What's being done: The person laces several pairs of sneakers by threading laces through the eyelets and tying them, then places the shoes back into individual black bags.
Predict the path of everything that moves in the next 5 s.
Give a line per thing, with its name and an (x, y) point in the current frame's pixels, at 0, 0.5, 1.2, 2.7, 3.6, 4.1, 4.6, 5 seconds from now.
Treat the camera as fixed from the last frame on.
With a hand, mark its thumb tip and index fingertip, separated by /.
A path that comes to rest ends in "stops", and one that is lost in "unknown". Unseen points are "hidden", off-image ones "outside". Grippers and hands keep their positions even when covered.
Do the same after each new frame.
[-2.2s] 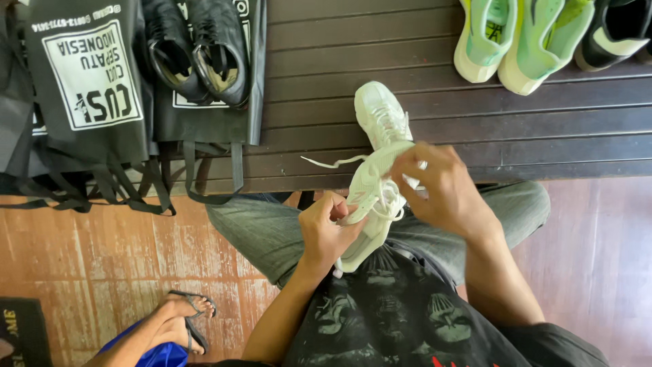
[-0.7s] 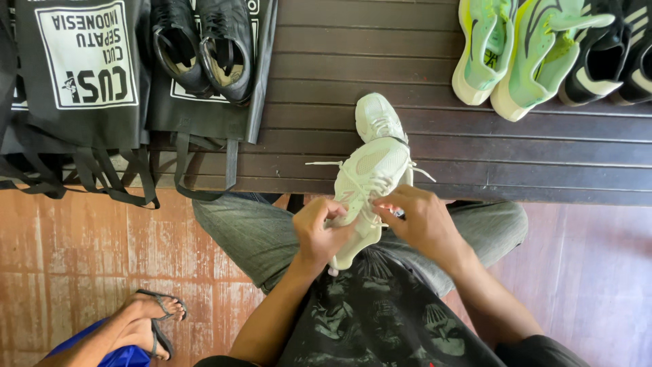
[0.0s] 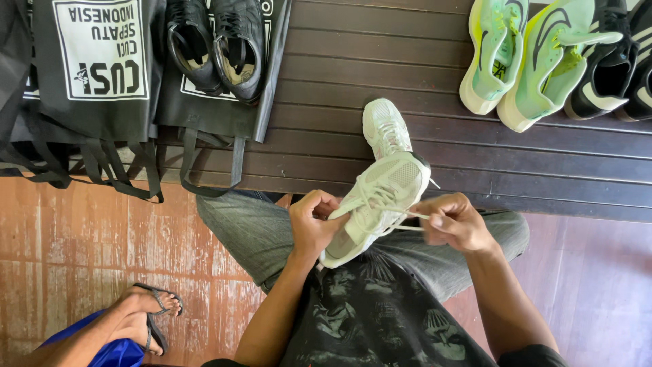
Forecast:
white sneaker: (375, 207) (375, 202) (372, 208) (373, 215) (373, 221) (383, 229) (374, 214) (378, 206)
white shoelace: (392, 211) (411, 200) (376, 203) (399, 206) (388, 217) (418, 200) (387, 204) (388, 196)
left hand: (354, 208)/(336, 207) (349, 209)/(344, 225) (355, 211)/(342, 228) (346, 220)/(347, 237) (354, 219)/(351, 234) (365, 230)/(357, 238) (359, 209)/(347, 217) (355, 204)/(369, 208)
right hand: (429, 217)/(450, 234) (446, 175)/(444, 186) (373, 210)/(373, 204) (419, 164)/(413, 187) (373, 222)/(373, 168) (431, 133)/(437, 141) (403, 220)/(391, 223) (398, 222)/(395, 227)

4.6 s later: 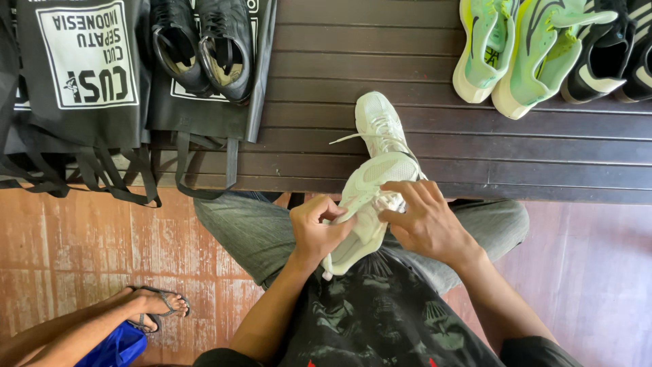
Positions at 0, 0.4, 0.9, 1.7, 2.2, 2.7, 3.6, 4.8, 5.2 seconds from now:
white sneaker: (368, 211) (372, 203) (374, 208) (365, 211) (364, 211) (361, 211) (368, 202) (354, 190) (344, 192)
white shoelace: (381, 201) (381, 193) (382, 195) (363, 205) (357, 202) (357, 203) (381, 203) (308, 187) (297, 181)
left hand: (353, 207)/(340, 216) (349, 203)/(362, 206) (348, 209)/(362, 206) (355, 212)/(337, 224) (347, 209)/(334, 211) (340, 211)/(331, 217) (365, 278)/(344, 264) (221, 176)/(219, 181) (335, 203)/(320, 159)
right hand: (397, 216)/(385, 220) (392, 218)/(390, 223) (398, 220)/(391, 227) (410, 211)/(383, 201) (384, 208)/(386, 201) (374, 212)/(379, 205) (387, 210)/(403, 214) (375, 192)/(389, 191) (350, 197)/(351, 203)

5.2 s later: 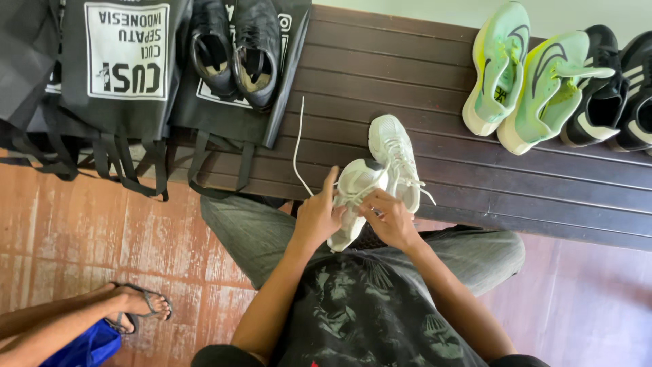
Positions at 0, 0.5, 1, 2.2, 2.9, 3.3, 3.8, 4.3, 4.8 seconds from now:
white shoelace: (309, 187) (340, 195) (355, 196) (350, 186) (344, 190) (341, 190) (339, 193) (337, 183) (304, 167)
left hand: (343, 212)/(334, 167) (337, 197)/(343, 192) (339, 199)/(343, 194) (349, 193)/(346, 174) (345, 207)/(340, 182) (345, 210)/(342, 184) (347, 207)/(338, 188) (346, 191)/(345, 187) (220, 139)/(223, 141)
right hand: (359, 207)/(359, 214) (361, 220)/(369, 218) (374, 223)/(397, 200) (358, 203)/(358, 189) (350, 175)/(362, 191) (351, 184)/(351, 192) (332, 178)/(342, 188) (350, 174)/(356, 156) (365, 211)/(370, 201)

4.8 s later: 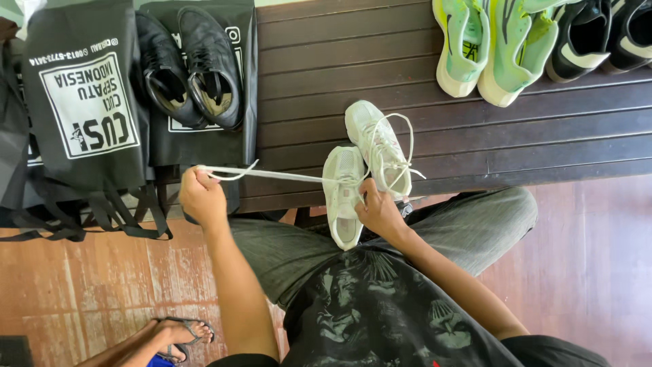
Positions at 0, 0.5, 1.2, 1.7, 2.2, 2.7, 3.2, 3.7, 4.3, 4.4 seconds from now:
white sneaker: (344, 196) (343, 197) (344, 199) (343, 199) (337, 198) (338, 194) (338, 196) (336, 199) (327, 203) (329, 201)
white shoelace: (290, 176) (332, 183) (342, 184) (360, 193) (368, 185) (361, 195) (353, 175) (339, 181) (331, 182) (329, 183)
left hand: (200, 170)/(204, 171) (340, 194)/(309, 170) (327, 194)/(337, 186) (333, 197)/(332, 188) (325, 202)/(326, 188) (332, 188)/(329, 183) (334, 183)/(333, 183) (315, 200)/(316, 196) (311, 198)/(309, 202) (312, 202)/(313, 194)
right hand: (361, 205)/(364, 194) (352, 194)/(351, 183) (351, 200)/(357, 194) (375, 220)/(393, 234) (420, 147)/(411, 165) (389, 222)/(400, 227) (353, 209)/(355, 194) (361, 209)/(363, 200) (349, 211)/(351, 196) (352, 209)/(354, 195)

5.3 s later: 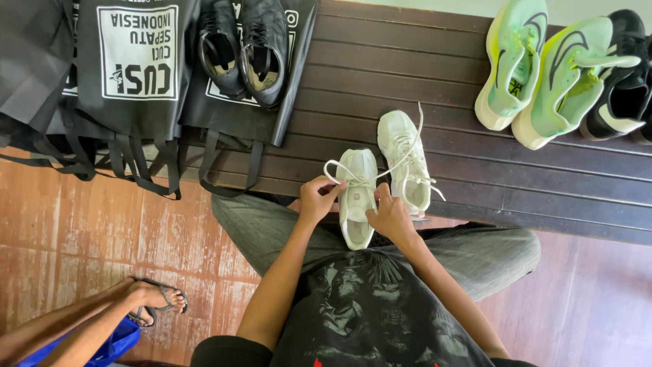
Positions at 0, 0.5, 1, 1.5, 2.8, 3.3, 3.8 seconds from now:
white shoelace: (348, 177) (338, 177) (343, 177) (320, 140) (342, 208) (363, 181) (365, 181)
left hand: (349, 185)/(342, 183) (324, 161)/(291, 151) (347, 181)/(341, 179) (281, 142)/(277, 148) (369, 182)/(360, 175) (362, 175)/(361, 176) (356, 176)/(355, 176)
right hand: (372, 213)/(379, 200) (373, 213)/(380, 202) (374, 214)/(382, 202) (376, 214)/(384, 203) (375, 182)/(377, 180) (362, 181)/(368, 183) (373, 179)/(374, 181)

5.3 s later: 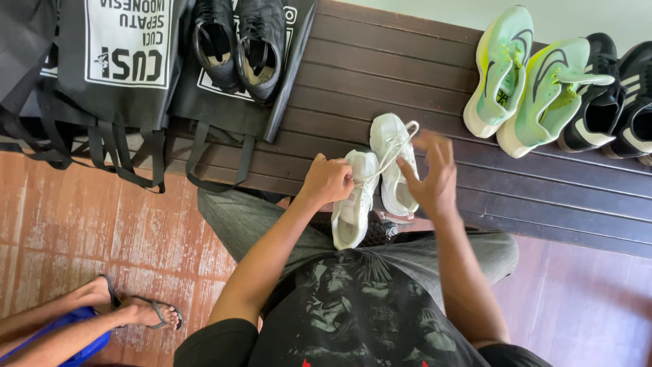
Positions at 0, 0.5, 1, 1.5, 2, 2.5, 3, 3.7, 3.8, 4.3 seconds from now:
white shoelace: (387, 159) (368, 165) (409, 148) (394, 159) (398, 158) (395, 160) (392, 163) (379, 171) (378, 171) (367, 175)
left hand: (350, 182)/(344, 182) (349, 182)/(342, 182) (350, 182)/(348, 177) (349, 174)/(346, 178) (353, 181)/(349, 178) (346, 192)/(346, 179) (347, 178)/(340, 176) (352, 178)/(348, 177) (343, 167)/(341, 170) (345, 179)/(335, 167)
right hand: (400, 158)/(414, 144) (391, 169)/(384, 169) (450, 129)/(461, 131) (358, 206)/(373, 183) (362, 205)/(374, 182) (365, 206)/(370, 183) stops

